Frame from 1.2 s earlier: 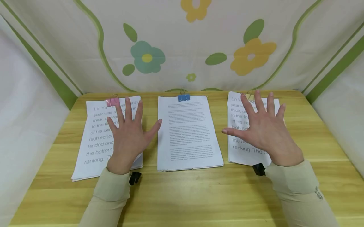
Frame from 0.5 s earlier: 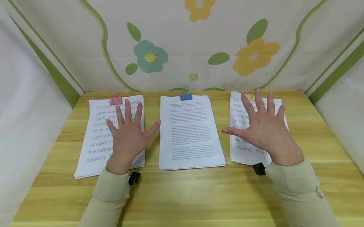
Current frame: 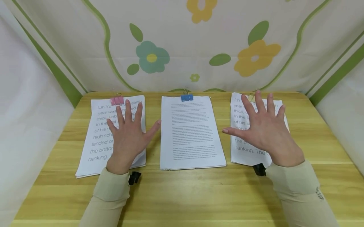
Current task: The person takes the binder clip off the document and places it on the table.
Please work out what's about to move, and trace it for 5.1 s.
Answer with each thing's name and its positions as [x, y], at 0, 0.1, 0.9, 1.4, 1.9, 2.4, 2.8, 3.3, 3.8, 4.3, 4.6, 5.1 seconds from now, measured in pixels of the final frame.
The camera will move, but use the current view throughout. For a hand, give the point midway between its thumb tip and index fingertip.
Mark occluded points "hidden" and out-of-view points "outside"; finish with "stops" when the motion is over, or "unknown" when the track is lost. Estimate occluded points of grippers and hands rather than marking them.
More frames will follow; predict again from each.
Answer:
left hand: [148, 113] [147, 113] [149, 112] [149, 111] [140, 111] [116, 120] [93, 126] [90, 133] [92, 135] [93, 136] [91, 136] [88, 133]

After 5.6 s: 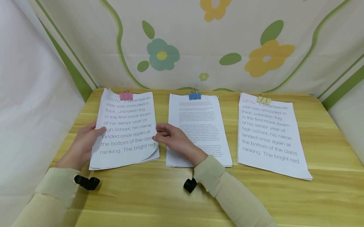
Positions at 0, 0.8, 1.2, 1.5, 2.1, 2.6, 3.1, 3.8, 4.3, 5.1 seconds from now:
large-print paper document: [126, 129] [124, 129] [127, 127] [138, 125] [167, 121] [186, 123] [195, 129] stops
pink binder clip: [126, 96] [122, 92] [125, 89] [134, 87] [162, 85] [180, 85] [187, 92] [193, 93] [192, 91] [194, 90]
left hand: [103, 124] [100, 124] [104, 123] [114, 121] [140, 120] [160, 112] [169, 102] [172, 96] stops
right hand: [154, 132] [156, 129] [158, 128] [168, 126] [195, 125] [215, 129] [224, 135] stops

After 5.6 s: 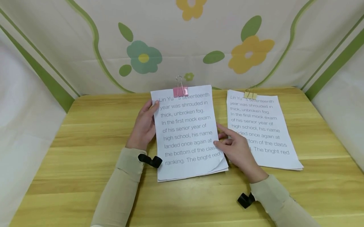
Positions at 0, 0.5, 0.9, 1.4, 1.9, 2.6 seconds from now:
right hand: [216, 134] [214, 135] [214, 135] [214, 137] [215, 127] [182, 79]

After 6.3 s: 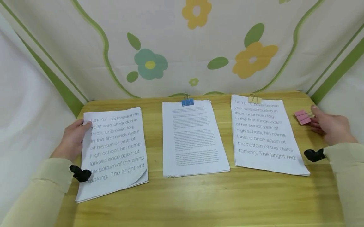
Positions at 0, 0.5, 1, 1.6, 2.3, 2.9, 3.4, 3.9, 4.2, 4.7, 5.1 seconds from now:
left hand: [86, 118] [88, 117] [89, 112] [160, 109] [169, 122] [167, 122] [167, 121] [168, 120] [167, 119] [165, 121] [166, 114]

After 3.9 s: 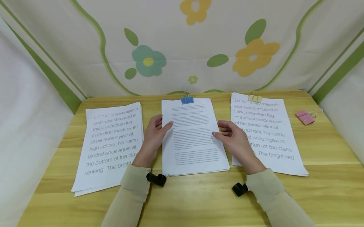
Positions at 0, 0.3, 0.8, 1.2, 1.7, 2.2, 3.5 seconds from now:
left hand: [165, 118] [164, 117] [163, 119] [164, 112] [165, 102] [164, 98] unknown

